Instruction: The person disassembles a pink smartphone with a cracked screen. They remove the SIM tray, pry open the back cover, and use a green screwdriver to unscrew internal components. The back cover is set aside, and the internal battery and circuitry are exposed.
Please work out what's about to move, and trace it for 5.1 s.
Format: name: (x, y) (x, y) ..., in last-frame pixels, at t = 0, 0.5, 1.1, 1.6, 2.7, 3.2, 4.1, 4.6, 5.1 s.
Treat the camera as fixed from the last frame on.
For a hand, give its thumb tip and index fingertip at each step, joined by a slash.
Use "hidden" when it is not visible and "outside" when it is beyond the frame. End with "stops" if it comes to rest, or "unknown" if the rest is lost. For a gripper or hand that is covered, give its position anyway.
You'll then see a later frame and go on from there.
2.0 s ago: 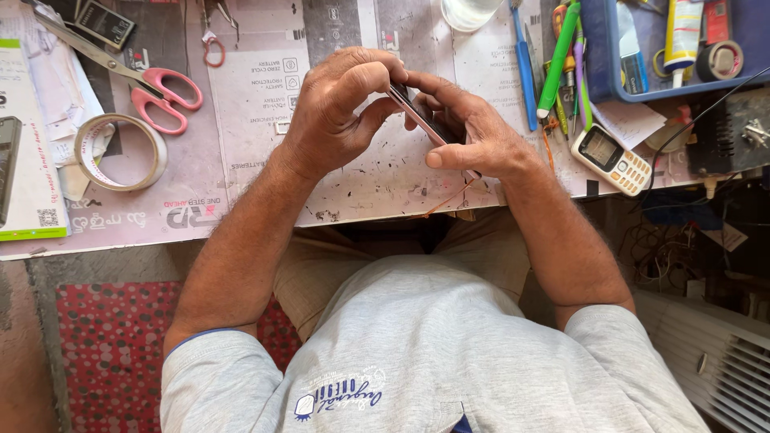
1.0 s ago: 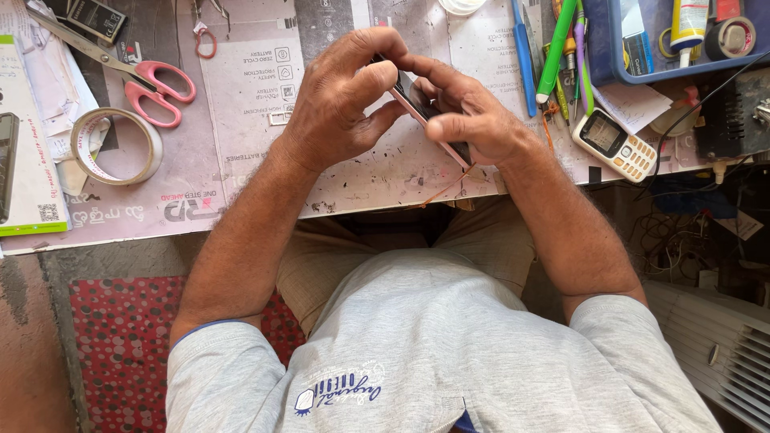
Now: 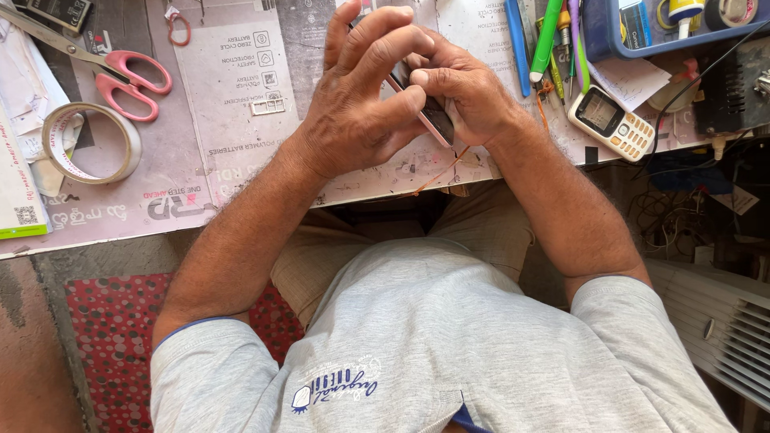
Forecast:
smartphone with cracked screen: (411, 90) (427, 102) (427, 92) (421, 94) (437, 66) (445, 115) stops
pink phone back cover: (409, 99) (430, 104) (427, 94) (423, 87) hidden (434, 132) stops
left hand: (425, 130)/(414, 105) (383, 81)/(377, 57) (388, 71)/(379, 34) (386, 77)/(367, 33) (417, 131)/(410, 112) (416, 105)/(390, 88) (418, 108)/(392, 101) (419, 117)/(386, 95) (418, 110)/(385, 94)
right hand: (424, 76)/(393, 30) (452, 107)/(379, 73) (444, 67)/(396, 42) (461, 114)/(381, 69) (459, 14)/(437, 19) (429, 60)/(405, 69) (427, 68)/(397, 76) (422, 64)/(387, 79) (424, 63)/(395, 74)

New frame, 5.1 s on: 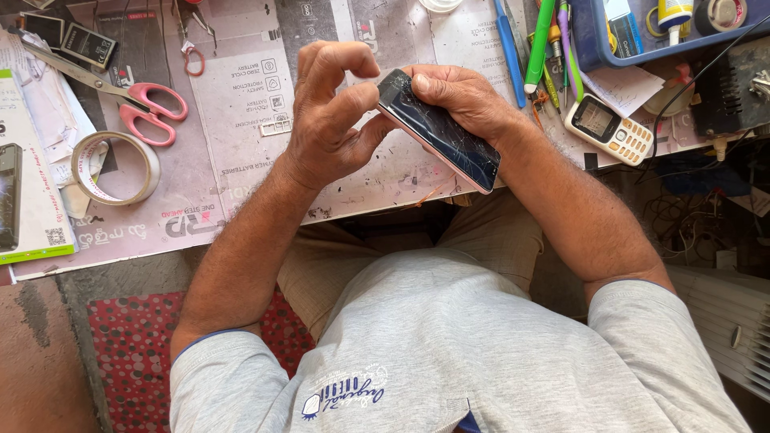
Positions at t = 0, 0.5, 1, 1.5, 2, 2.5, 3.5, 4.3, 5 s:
smartphone with cracked screen: (439, 130) (435, 126) (438, 122) (434, 114) (432, 118) (441, 118) (400, 58) (421, 63) (423, 67)
pink phone back cover: (432, 147) (424, 143) hidden hidden hidden (429, 111) (397, 61) (419, 65) (420, 70)
left hand: (413, 122)/(379, 108) (429, 133)/(390, 111) (447, 154)/(415, 131) (455, 175)/(442, 164) (452, 181)/(449, 175) (477, 192)/(482, 179) (374, 36)/(346, 9) (407, 61)/(362, 22) (410, 71)/(367, 32)
right hand: (417, 77)/(391, 88) (420, 73)/(392, 81) (425, 61)/(407, 76) (431, 58)/(411, 76) (426, 65)/(407, 81) (448, 77)/(434, 97) (425, 89)/(359, 19) (433, 93)/(378, 25) (433, 97)/(378, 25)

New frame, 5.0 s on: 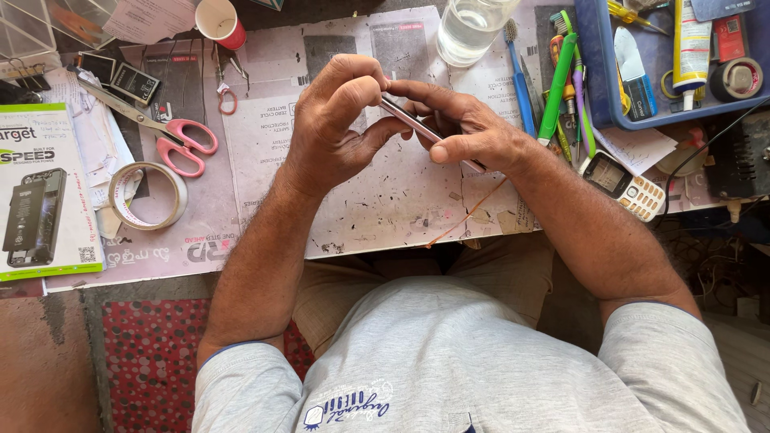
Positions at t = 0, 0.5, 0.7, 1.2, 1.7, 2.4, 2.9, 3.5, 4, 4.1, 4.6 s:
smartphone with cracked screen: (431, 130) (427, 137) (422, 130) (429, 126) (433, 130) (431, 114) (427, 98) (427, 117) (429, 118) (430, 116) (426, 104)
pink phone back cover: (428, 132) (425, 139) (418, 133) (425, 128) hidden hidden (418, 93) (416, 112) (419, 112) (421, 111) (417, 100)
left hand: (419, 133)/(380, 102) (421, 126)/(382, 108) (424, 128)/(398, 107) (440, 157)/(437, 145) (452, 173)/(452, 154) (456, 173)/(456, 172) (460, 179)/(468, 177) (448, 196)/(459, 197) (451, 199)/(462, 201) (454, 201)/(465, 204) (451, 191)/(458, 195)
right hand: (439, 158)/(392, 88) (431, 132)/(384, 93) (435, 117)/(390, 88) (442, 102)/(408, 99) (440, 110)/(407, 89) (427, 112)/(404, 84) (416, 118)/(404, 57) (420, 113)/(410, 81) (424, 103)/(409, 83) (426, 102)/(410, 81) (426, 102)/(420, 78)

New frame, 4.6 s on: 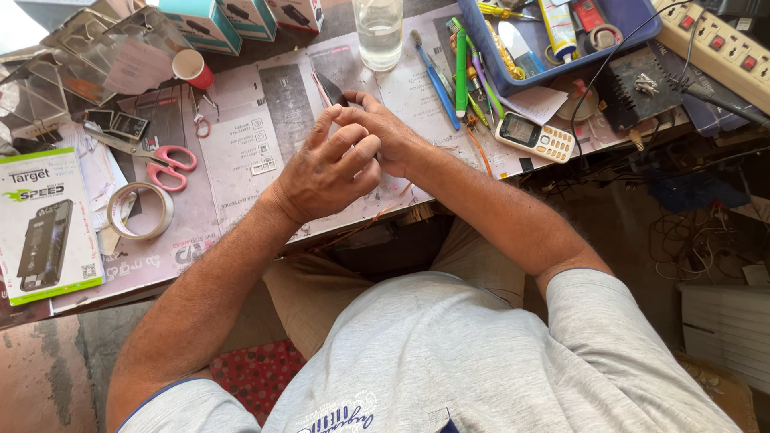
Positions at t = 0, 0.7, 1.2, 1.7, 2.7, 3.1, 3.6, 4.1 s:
smartphone with cracked screen: (339, 108) (354, 139) (350, 126) (329, 128) (327, 131) (333, 136) (332, 137) (332, 153)
pink phone back cover: (331, 106) (338, 119) (343, 128) (321, 131) hidden hidden hidden hidden
left hand: (368, 171)/(370, 170) (375, 178)/(364, 181) (333, 129)/(281, 80) (310, 133)/(302, 73) (282, 140)/(300, 85) (291, 145)/(305, 96) (287, 153)/(304, 99) (301, 148)/(317, 124)
right hand: (341, 108)/(345, 98) (340, 111)/(336, 122) (343, 118)/(337, 90) (324, 144)/(330, 87) (333, 170)/(330, 90) (341, 176)/(331, 96) (346, 175)/(329, 100) (345, 183)/(324, 115)

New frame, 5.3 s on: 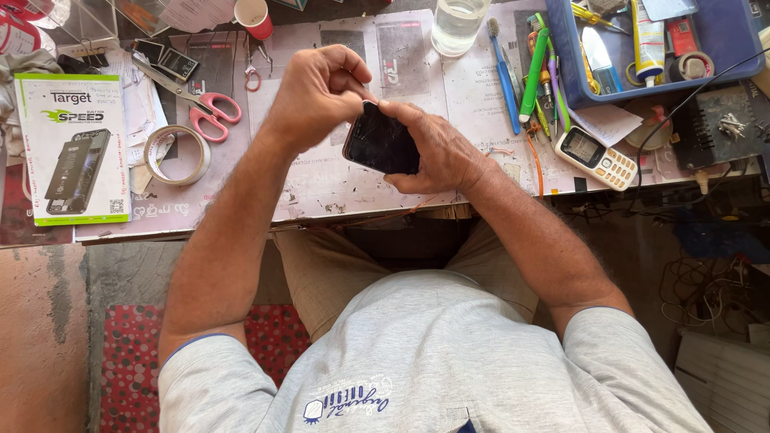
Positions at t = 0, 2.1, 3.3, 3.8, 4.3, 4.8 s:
smartphone with cracked screen: (383, 142) (420, 134) (403, 110) (396, 112) (395, 114) (407, 123)
pink phone back cover: hidden (408, 133) (393, 113) (388, 115) (386, 117) (384, 127)
left hand: (359, 100)/(366, 78) (418, 181)/(392, 99) (405, 112)/(379, 49) (398, 98)/(372, 49) (400, 97)/(371, 55) (383, 95)/(378, 85)
right hand: (389, 178)/(384, 101) (421, 102)/(390, 122) (404, 117)/(394, 74) (402, 124)/(394, 73) (399, 124)/(393, 73) (413, 115)/(395, 82)

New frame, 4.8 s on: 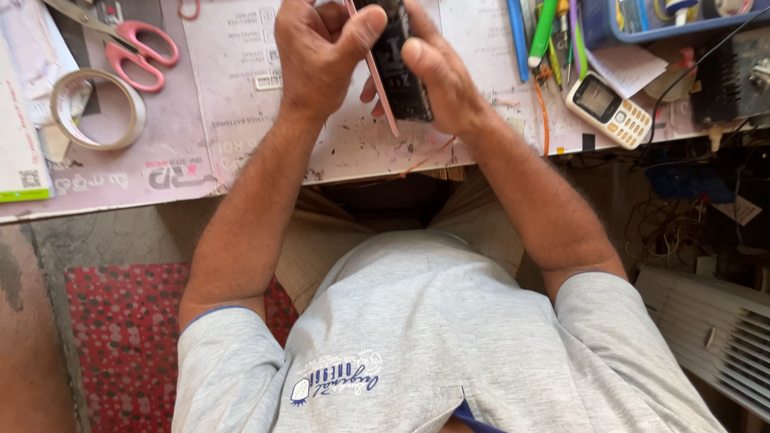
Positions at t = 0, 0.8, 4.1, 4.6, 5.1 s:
smartphone with cracked screen: (402, 60) (419, 49) (411, 76) stops
pink phone back cover: (374, 66) (362, 62) (255, 76) stops
left hand: (373, 20)/(364, 5) outside/(342, 18) unknown
right hand: (413, 51)/(385, 0) (442, 9)/(401, 20) (427, 73)/(435, 72) (416, 87)/(425, 81) (425, 85)/(432, 85)

